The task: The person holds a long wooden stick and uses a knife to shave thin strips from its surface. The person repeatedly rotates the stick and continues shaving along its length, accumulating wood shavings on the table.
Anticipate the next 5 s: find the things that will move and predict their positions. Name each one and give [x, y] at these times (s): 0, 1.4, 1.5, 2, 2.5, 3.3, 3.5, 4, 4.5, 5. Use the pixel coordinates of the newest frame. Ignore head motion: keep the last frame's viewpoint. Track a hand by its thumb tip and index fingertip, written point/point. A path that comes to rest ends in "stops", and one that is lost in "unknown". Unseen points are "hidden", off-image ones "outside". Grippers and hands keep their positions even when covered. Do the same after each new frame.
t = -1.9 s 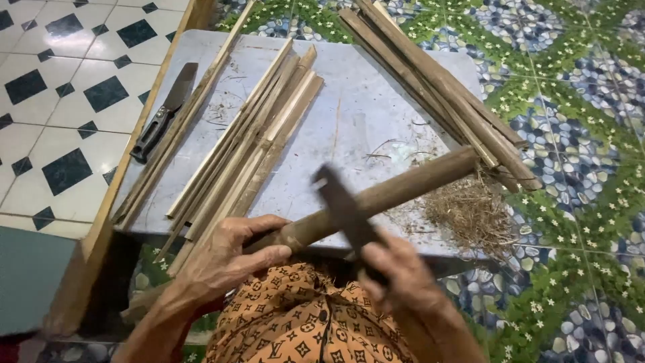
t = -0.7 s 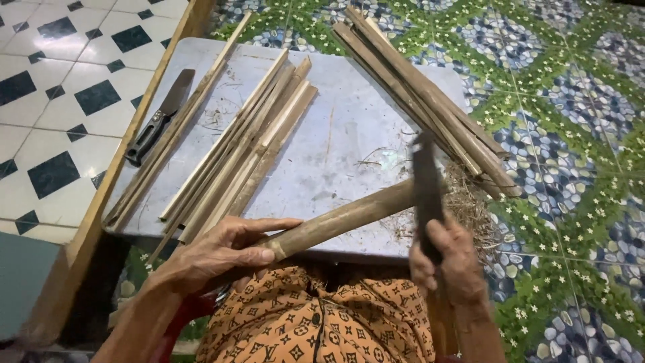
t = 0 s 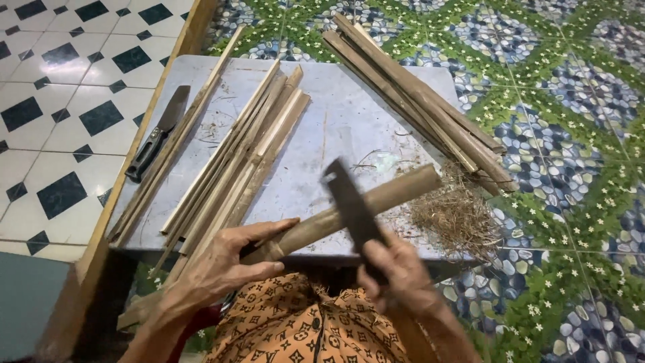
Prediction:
split bamboo stick: [284, 245] [269, 244] [276, 237] [274, 237] [272, 232] [272, 237] [271, 235] [281, 219] [292, 207] [289, 222]
broad dark knife with wooden handle: [369, 240] [398, 224] [360, 248] [382, 229] [427, 209] [386, 225] [376, 217] [333, 238] [308, 248] [348, 217]
left hand: [280, 270]/[288, 220] [275, 263]/[280, 221] [273, 257]/[265, 215] [264, 248]/[273, 214] [263, 250]/[270, 209] [275, 254]/[274, 214] [275, 256]/[273, 210] [264, 240]/[257, 230] [254, 238]/[258, 227] [267, 244]/[264, 229]
right hand: [369, 245]/[359, 219] [395, 231]/[385, 238] [360, 253]/[346, 250] [380, 234]/[367, 234] [428, 208]/[414, 211] [385, 231]/[375, 234] [373, 229]/[370, 194] [328, 244]/[325, 220] [309, 255]/[298, 242] [347, 225]/[335, 220]

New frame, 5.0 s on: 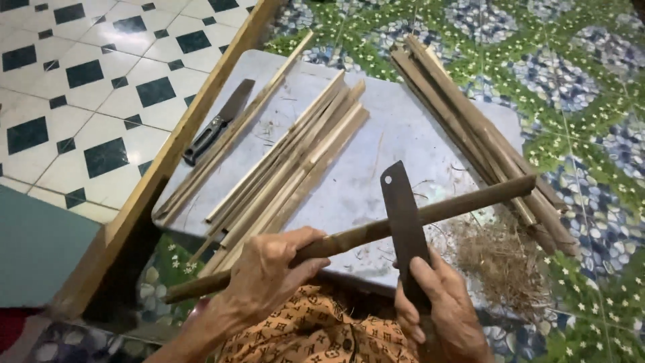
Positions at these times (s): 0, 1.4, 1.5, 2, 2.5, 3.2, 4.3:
split bamboo stick: [348, 240] [375, 246] [371, 242] [329, 246] [327, 247] [324, 249] [360, 244]
broad dark knife with wooden handle: [411, 248] [378, 280] [380, 277] [492, 249] [499, 249] [495, 256] [421, 253]
left hand: [322, 258]/[321, 241] [329, 261]/[324, 248] [328, 261]/[328, 255] [316, 259]/[315, 237] [321, 270]/[320, 247] [317, 265]/[318, 243] [327, 284]/[349, 235]
right hand: [411, 257]/[394, 247] [383, 286]/[360, 278] [380, 283]/[356, 264] [495, 254]/[479, 246] [503, 251]/[484, 255] [499, 258]/[485, 264] [421, 272]/[422, 227]

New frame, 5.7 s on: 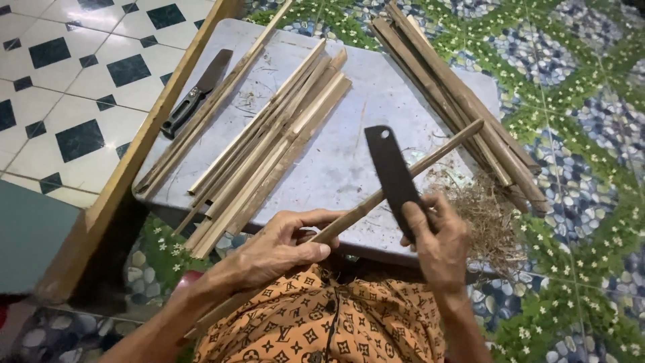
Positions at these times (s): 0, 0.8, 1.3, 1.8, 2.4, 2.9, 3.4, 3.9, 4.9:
split bamboo stick: [348, 220] [362, 209] [365, 212] [374, 231] [369, 217] [367, 218] [363, 217] [363, 216] [360, 204]
broad dark knife with wooden handle: [405, 202] [431, 200] [409, 209] [473, 199] [444, 203] [417, 203] [400, 209] [393, 217] [401, 208]
left hand: [326, 250]/[347, 216] [324, 249]/[348, 209] [330, 249]/[349, 213] [334, 254]/[365, 226] [335, 245]/[356, 215] [334, 246]/[349, 212] [331, 243]/[347, 213] [332, 239]/[355, 214] [330, 232]/[352, 212]
right hand: [410, 207]/[411, 214] [436, 205]/[435, 210] [416, 219]/[417, 224] [475, 202]/[477, 211] [448, 210]/[451, 217] [424, 214]/[424, 216] [409, 223]/[409, 224] [400, 224]/[400, 227] [410, 216]/[411, 226]

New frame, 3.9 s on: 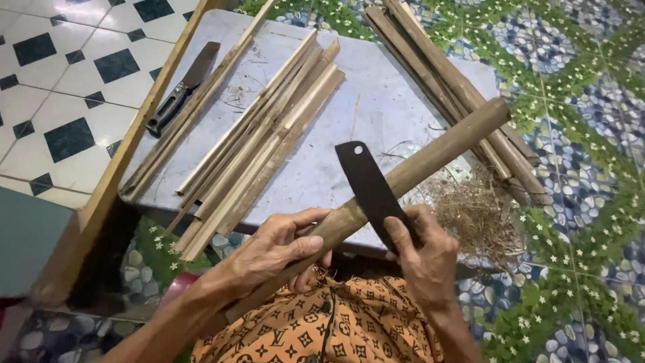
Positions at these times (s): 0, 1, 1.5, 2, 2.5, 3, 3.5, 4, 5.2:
split bamboo stick: [353, 215] [351, 202] [346, 207] [349, 192] [337, 197] [359, 197] [347, 202] [345, 196] [367, 203]
broad dark knife with wooden handle: [386, 214] [394, 203] [385, 211] [379, 200] [343, 244] [369, 227] [389, 219] [361, 233] [424, 196]
left hand: [320, 241]/[346, 212] [319, 232]/[343, 210] [319, 231]/[345, 209] [323, 229]/[343, 201] [291, 241]/[300, 219] [328, 228]/[349, 204] [318, 225]/[335, 200] [312, 221]/[324, 223] [336, 230]/[357, 209]
right hand: [393, 221]/[393, 223] [404, 212]/[405, 222] [391, 222]/[391, 221] [394, 235]/[388, 197] [355, 266]/[355, 225] [380, 252]/[378, 217] [398, 243]/[394, 211] [375, 258]/[372, 224] [430, 217]/[434, 191]

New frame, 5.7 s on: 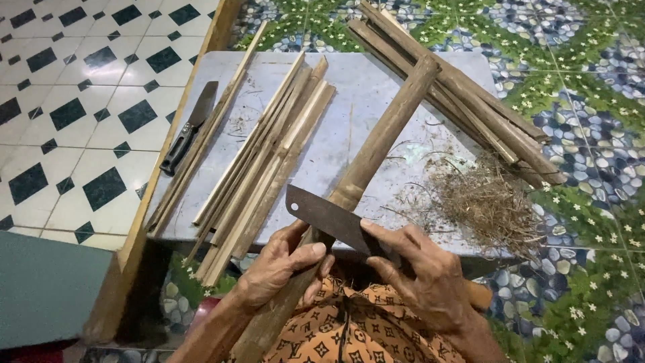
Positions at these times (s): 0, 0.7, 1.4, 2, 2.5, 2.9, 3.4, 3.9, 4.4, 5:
split bamboo stick: [343, 200] [350, 199] [383, 232] [356, 217] [337, 194] [318, 246] [319, 264] [325, 261] [316, 239] [322, 228]
broad dark knife with wooden handle: [363, 236] [363, 232] [486, 178] [429, 161] [455, 199] [452, 221] [478, 219] [460, 221] [478, 207] [433, 229]
left hand: [325, 246]/[339, 223] [328, 253]/[335, 202] [342, 285]/[367, 254] [357, 236]/[362, 210] [340, 213]/[345, 174] [320, 260]/[326, 234] [322, 281]/[328, 251] [339, 285]/[341, 243] [311, 262]/[315, 213] [310, 246]/[315, 206]
right hand: [375, 256]/[371, 221] [379, 254]/[375, 221] [426, 202]/[429, 225] [384, 191]/[395, 198] [435, 223]/[399, 196] [451, 227]/[443, 223] [482, 219]/[466, 240] [465, 231]/[457, 248] [477, 207]/[463, 205] [433, 239]/[418, 223]

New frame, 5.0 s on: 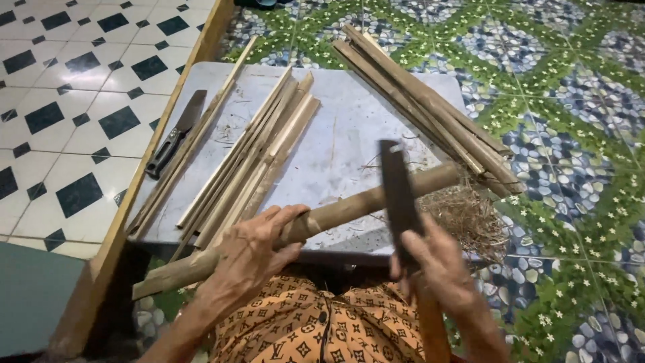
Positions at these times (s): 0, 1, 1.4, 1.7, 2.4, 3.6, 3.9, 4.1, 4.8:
split bamboo stick: [305, 226] [295, 227] [297, 224] [298, 225] [307, 223] [324, 242] [325, 241] [325, 236] [348, 262]
broad dark knife with wooden handle: [406, 226] [407, 217] [369, 231] [364, 238] [384, 226] [454, 209] [369, 233] [375, 226] [474, 196]
left hand: [293, 243]/[299, 205] [287, 249]/[284, 212] [288, 246]/[287, 209] [294, 243]/[287, 208] [299, 251]/[297, 208] [312, 259]/[340, 237] [313, 261]/[338, 228] [316, 258]/[338, 220] [341, 281]/[362, 246]
right hand: [406, 234]/[394, 222] [408, 227]/[399, 228] [370, 241]/[360, 233] [368, 244]/[359, 238] [389, 238]/[379, 224] [443, 224]/[450, 206] [370, 249]/[371, 213] [379, 244]/[379, 209] [469, 210]/[482, 180]

